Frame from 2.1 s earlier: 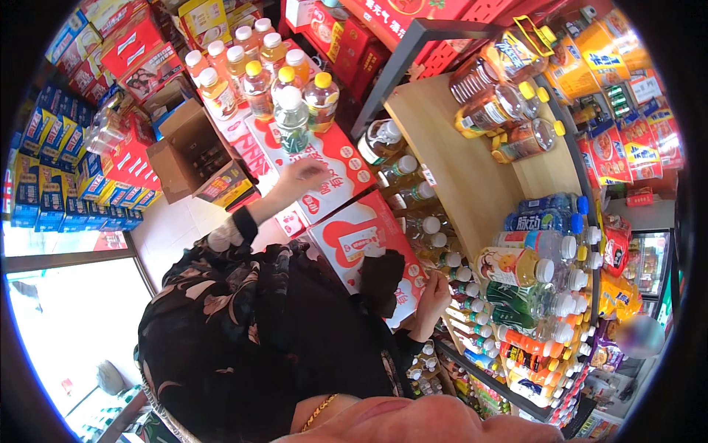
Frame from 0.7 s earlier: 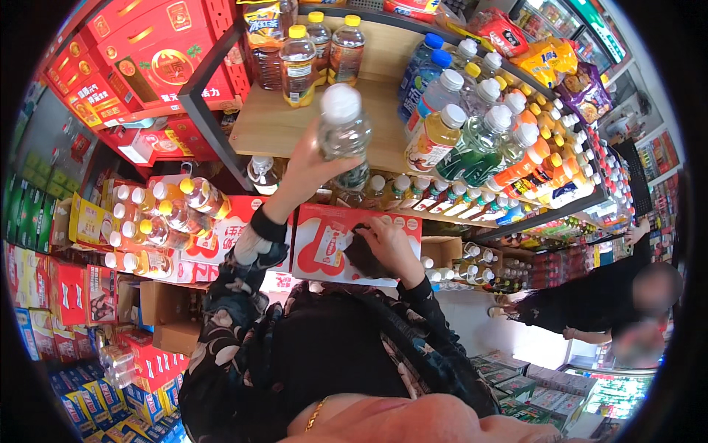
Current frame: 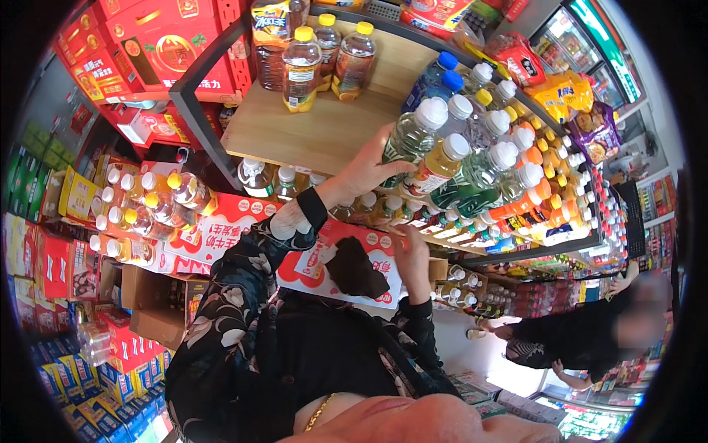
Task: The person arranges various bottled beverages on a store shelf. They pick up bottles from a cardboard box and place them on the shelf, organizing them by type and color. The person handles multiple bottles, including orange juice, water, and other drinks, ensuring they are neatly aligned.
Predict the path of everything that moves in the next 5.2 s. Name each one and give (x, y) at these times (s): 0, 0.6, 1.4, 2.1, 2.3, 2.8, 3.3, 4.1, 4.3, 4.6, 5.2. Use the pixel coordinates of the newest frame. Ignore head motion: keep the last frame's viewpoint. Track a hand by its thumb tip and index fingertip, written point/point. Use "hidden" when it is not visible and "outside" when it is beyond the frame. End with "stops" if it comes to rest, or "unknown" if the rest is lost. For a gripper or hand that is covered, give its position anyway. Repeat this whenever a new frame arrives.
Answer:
dark tea bottle with yellow cap: (353, 62) (353, 62) (401, 75) (408, 64) stops
dark tea bottle with yellow cap: (301, 71) (301, 71) (301, 71) (291, 71) (298, 70) (366, 86) (377, 79) (407, 87) stops
left hand: (409, 167)/(404, 127) (345, 107)/(330, 79) (395, 112)/(376, 76) (285, 91)/(271, 68) (299, 91)/(284, 68) (358, 115)/(349, 89) (363, 105)/(357, 81) (365, 162)/(367, 140) (381, 184)/(384, 155) (380, 188)/(381, 161) (376, 189)/(378, 164)
right hand: (394, 236)/(400, 228) (432, 215)/(434, 216) (436, 217)/(436, 222) (423, 204)/(422, 207) (427, 206)/(426, 209) (430, 214)/(427, 217) (415, 205)/(414, 204) (420, 204)/(420, 209) (420, 204)/(420, 209) (421, 204)/(421, 209) (397, 213)/(400, 217)

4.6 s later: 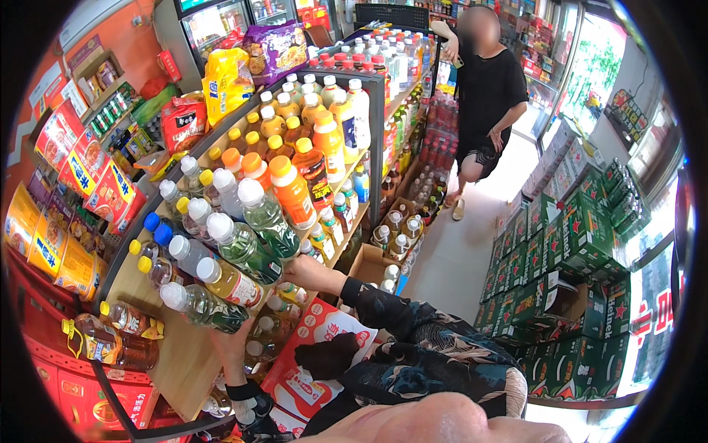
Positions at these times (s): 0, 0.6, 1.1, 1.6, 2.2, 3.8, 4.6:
clear bottle with green label and white cap: (206, 308) (206, 309) (187, 311) (190, 333) (178, 351) (190, 317) (184, 314)
iced tea bottle with yellow cap and yellow label: (132, 319) (132, 319) (132, 319) (132, 319) (134, 319) (168, 284) (165, 283)
left hand: (252, 319)/(230, 307) (253, 321)/(232, 310) (250, 316)/(223, 299) (243, 323)/(209, 303) (134, 302)/(107, 293) (217, 308)/(190, 302) (237, 315)/(201, 304)
right hand: (283, 278)/(288, 277) (283, 304)/(289, 301) (206, 317)/(180, 286) (192, 308)/(169, 284) (206, 305)/(182, 282) (187, 313)/(168, 290) (191, 324)/(167, 296)

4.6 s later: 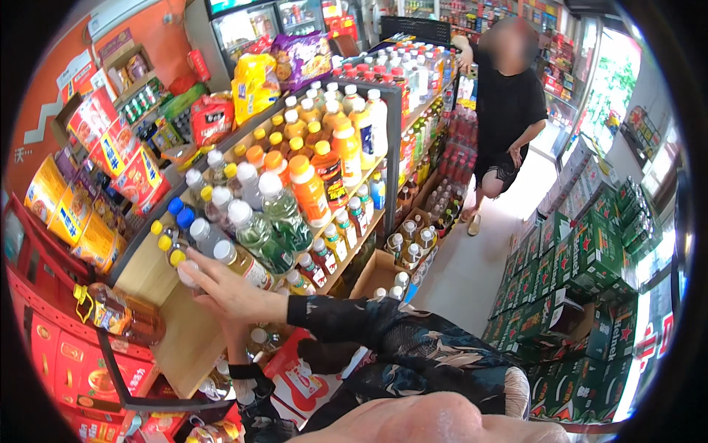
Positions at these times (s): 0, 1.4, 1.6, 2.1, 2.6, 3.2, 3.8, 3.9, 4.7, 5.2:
clear bottle with green label and white cap: (201, 284) (224, 286) stops
left hand: (251, 298)/(219, 284) (264, 306)/(224, 288) (263, 305)/(225, 285) (263, 315)/(208, 303) (269, 320)/(223, 302) (273, 321)/(225, 300) (269, 329)/(227, 307) (267, 328)/(227, 308) (266, 326)/(226, 307) (283, 402)/(268, 393)
right hand: (206, 295)/(189, 265) (288, 306)/(274, 292) (291, 307)/(275, 293) (292, 308)/(275, 293) (294, 316)/(282, 300) (292, 332)/(281, 320) (290, 321)/(276, 307) (289, 322)/(276, 308) (312, 345)/(311, 336) (298, 367)/(299, 362)

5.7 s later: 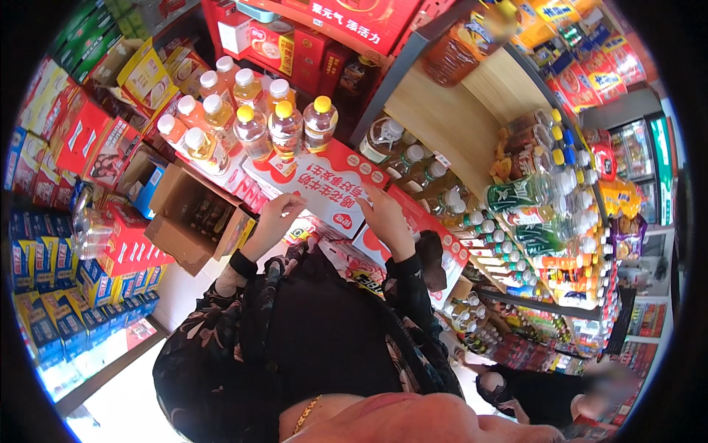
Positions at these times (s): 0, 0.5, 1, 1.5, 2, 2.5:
amber tea bottle with yellow cap: (320, 125) (319, 125) (321, 143) (329, 159) (422, 182) (499, 120)
left hand: (302, 209)/(303, 203) (303, 223)/(303, 217) (258, 233)/(255, 225) (280, 221)/(279, 213) (282, 204)/(284, 199) (279, 202)/(281, 197)
right hand: (360, 200)/(364, 182) (310, 114)/(321, 102) (306, 147)/(318, 129) (312, 163)/(322, 140) (432, 155)/(434, 156) (513, 90)/(525, 105)

